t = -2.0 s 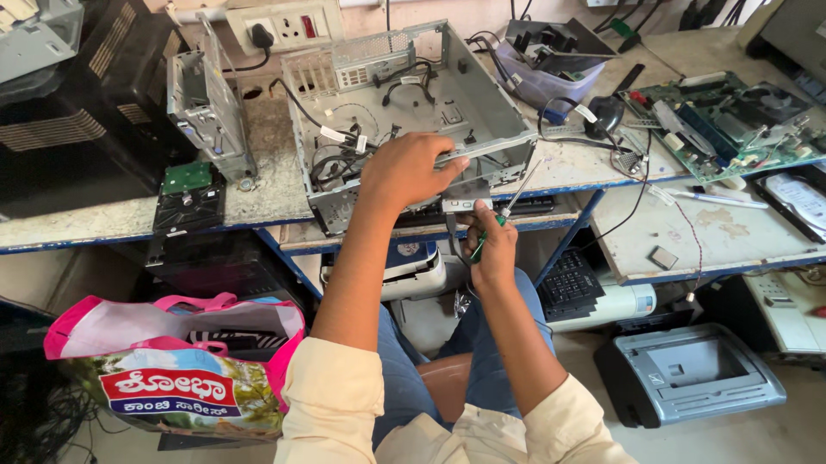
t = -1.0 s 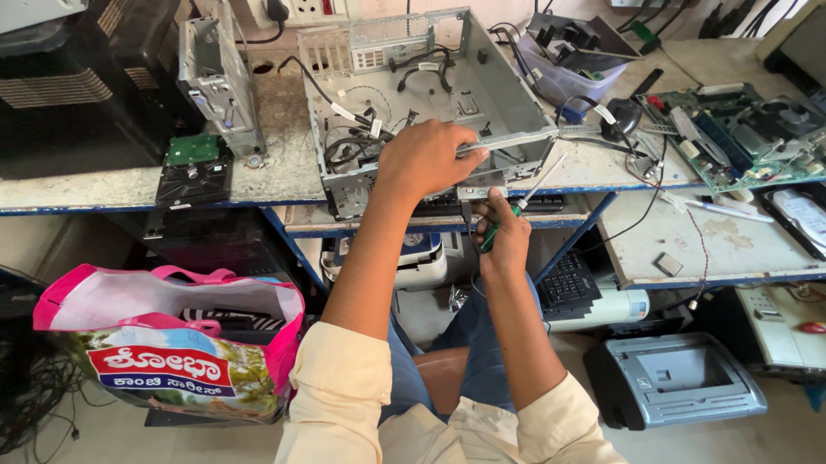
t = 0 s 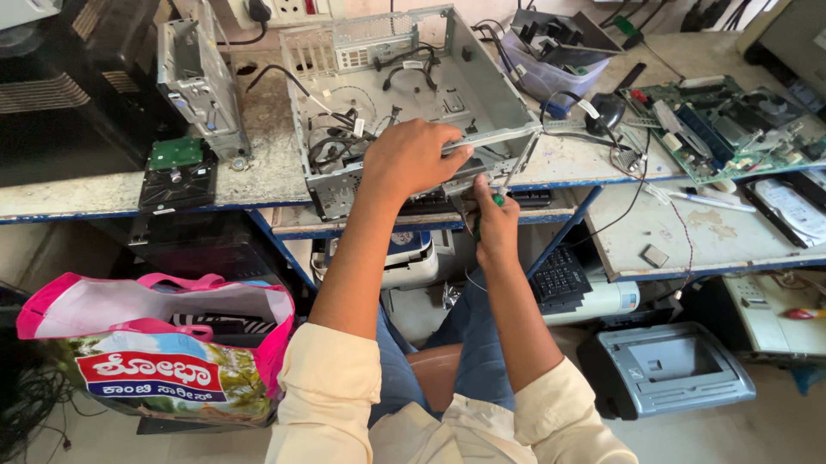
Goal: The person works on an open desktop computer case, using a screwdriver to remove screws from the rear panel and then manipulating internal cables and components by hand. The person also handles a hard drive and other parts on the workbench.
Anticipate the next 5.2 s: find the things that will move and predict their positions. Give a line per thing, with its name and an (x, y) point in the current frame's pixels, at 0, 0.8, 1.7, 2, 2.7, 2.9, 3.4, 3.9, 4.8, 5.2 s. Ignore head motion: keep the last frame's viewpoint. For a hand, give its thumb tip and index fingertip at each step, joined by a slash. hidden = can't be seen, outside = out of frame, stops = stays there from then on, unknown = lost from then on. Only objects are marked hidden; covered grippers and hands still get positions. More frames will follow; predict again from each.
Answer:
green-handled screwdriver: (499, 197) (581, 184) (562, 124) (568, 143) (494, 147) (495, 144) (474, 184) (474, 181) (472, 187) (526, 232)
left hand: (468, 152)/(456, 141) (471, 157)/(438, 156) (459, 162)/(451, 138) (455, 134)/(456, 122) (447, 130)/(448, 135) (441, 127)/(440, 133) (433, 105)/(433, 116) (433, 105)/(435, 115) (437, 109)/(440, 113) (437, 108)/(439, 108)
right hand: (481, 178)/(470, 196) (559, 163)/(560, 171) (549, 132)/(561, 135) (535, 128)/(537, 126) (454, 137)/(466, 131) (463, 145)/(484, 140) (475, 196)/(477, 178) (471, 195)/(477, 177) (472, 200)/(469, 184) (522, 242)/(523, 229)

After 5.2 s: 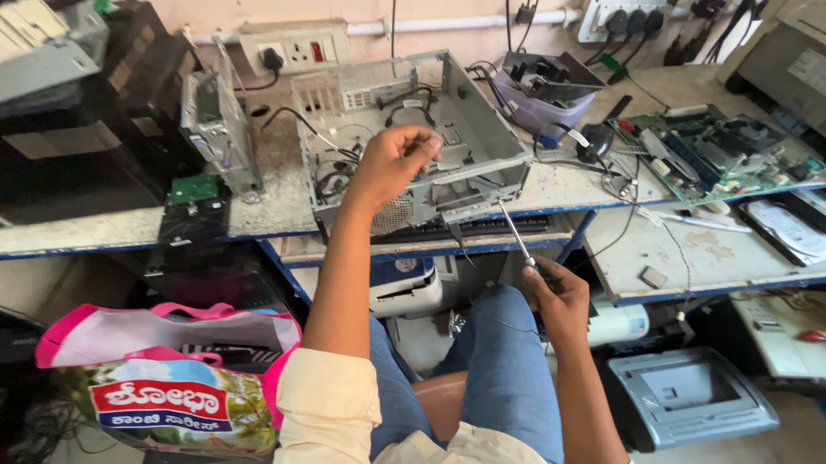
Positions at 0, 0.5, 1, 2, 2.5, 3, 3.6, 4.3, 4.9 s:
left hand: (438, 146)/(440, 145) (443, 157)/(441, 152) (455, 168)/(444, 165) (461, 218)/(436, 176) (465, 204)/(438, 177) (470, 193)/(434, 180) stops
right hand: (526, 269)/(527, 256) (522, 270)/(528, 260) (520, 266)/(528, 260) (528, 266)/(541, 258) (532, 261)/(550, 263) (538, 254)/(543, 266) (529, 258)/(547, 258) (526, 259)/(544, 266) (526, 261)/(552, 257)

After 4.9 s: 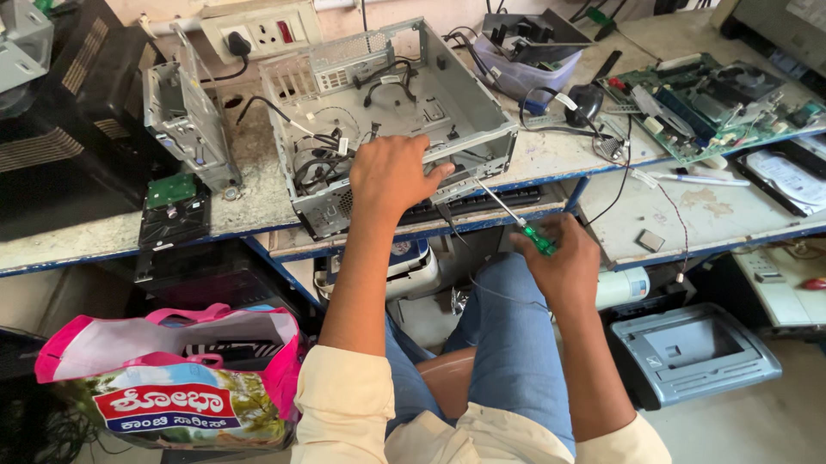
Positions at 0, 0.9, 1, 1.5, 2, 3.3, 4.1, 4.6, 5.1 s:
green-handled screwdriver: (521, 223) (514, 227) (519, 227) (517, 225) (519, 222) (511, 229) (557, 160) (547, 158) (547, 158)
right hand: (516, 236)/(543, 229) (521, 230)/(525, 232) (515, 237)/(533, 228) (520, 232)/(531, 232) (522, 234)/(533, 226) (514, 231)/(520, 227) (551, 165)/(558, 154) (460, 200)/(454, 229) (449, 210)/(451, 236)

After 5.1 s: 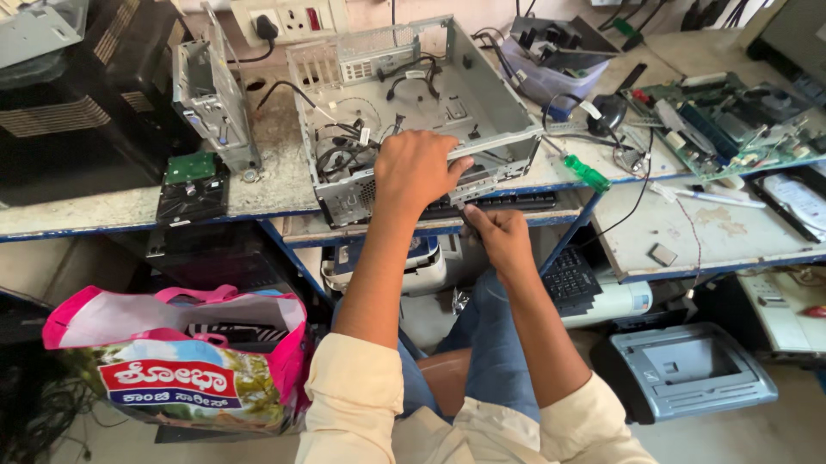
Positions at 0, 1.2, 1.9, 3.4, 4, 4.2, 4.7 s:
open metal computer case: (412, 116) (409, 112) (412, 115) (412, 150) (433, 145) (435, 141) (433, 157)
black cable bundle with white tags: (342, 147) (342, 147) (342, 147) (342, 147) (381, 102) (390, 105) (387, 122)
left hand: (470, 160)/(444, 153) (464, 158)/(442, 152) (460, 165)/(442, 156) (295, 74)/(299, 93) (362, 109)/(347, 97) (390, 127)/(383, 105) (383, 168)/(399, 137)
right hand: (466, 205)/(466, 231) (527, 201)/(521, 213) (503, 156)/(531, 111) (467, 196)/(493, 152) (436, 220)/(477, 198) (437, 217)/(478, 202) (494, 175)/(510, 168)

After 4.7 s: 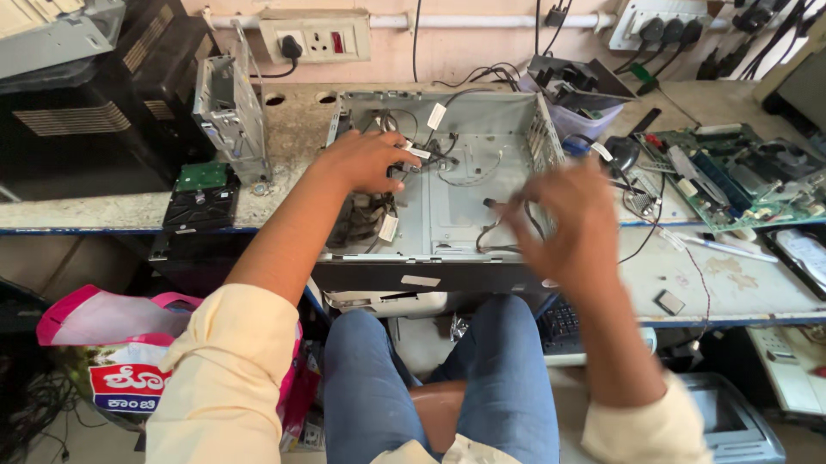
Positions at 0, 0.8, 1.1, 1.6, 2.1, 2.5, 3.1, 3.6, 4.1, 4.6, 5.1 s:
black cable bundle with white tags: (403, 155) (394, 147) (394, 148) (383, 137) (375, 127) (378, 126) (377, 135) stops
left hand: (395, 196)/(414, 167) (373, 158)/(370, 141) (358, 151)/(384, 106) (382, 197)/(392, 164) (405, 156)/(407, 152) (408, 148)/(415, 148) (455, 123)/(460, 131) (456, 122)/(457, 134) (462, 126)/(461, 128) (464, 124)/(459, 126) (307, 143)/(295, 146)
right hand: (504, 216)/(520, 211) (475, 121)/(478, 79) (478, 122)/(477, 100) (481, 124)/(476, 107) (481, 127)/(477, 111) (479, 123)/(477, 109) (482, 122)/(483, 107) (477, 118)/(481, 108) (472, 136)/(474, 120) (480, 132)/(474, 120) (479, 127)/(472, 113)

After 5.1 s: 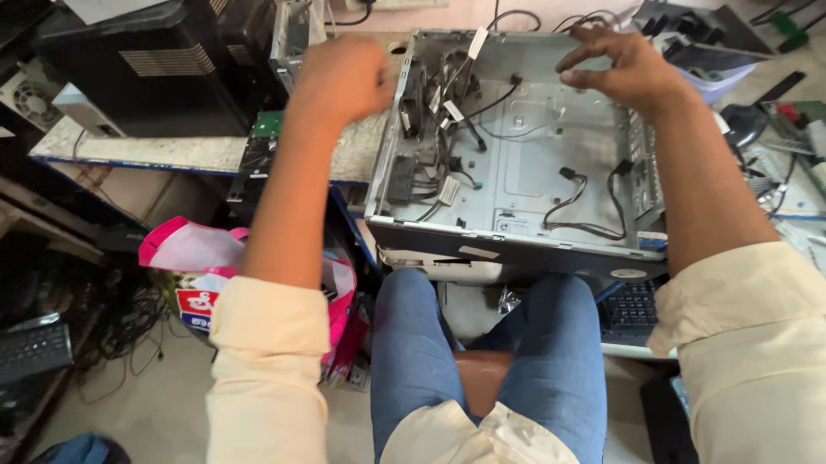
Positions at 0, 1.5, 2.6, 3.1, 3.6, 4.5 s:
open metal computer case: (523, 151) (513, 154) (519, 147) (512, 152) (514, 148) (498, 149)
hard drive: (262, 144) (262, 144) (262, 144) (269, 132) (258, 137) (544, 155)
black cable bundle with white tags: (445, 101) (458, 83) (456, 85) (447, 91) stops
left hand: (377, 92)/(364, 94) (453, 103)/(456, 73) (462, 59)/(451, 33) (303, 148)/(250, 129) (231, 161)/(248, 122) (465, 162)/(541, 135)
right hand: (566, 86)/(560, 68) (580, 78)/(579, 62) (564, 70)/(578, 42) (561, 82)/(574, 58) (566, 78)/(579, 58) (575, 82)/(581, 62)

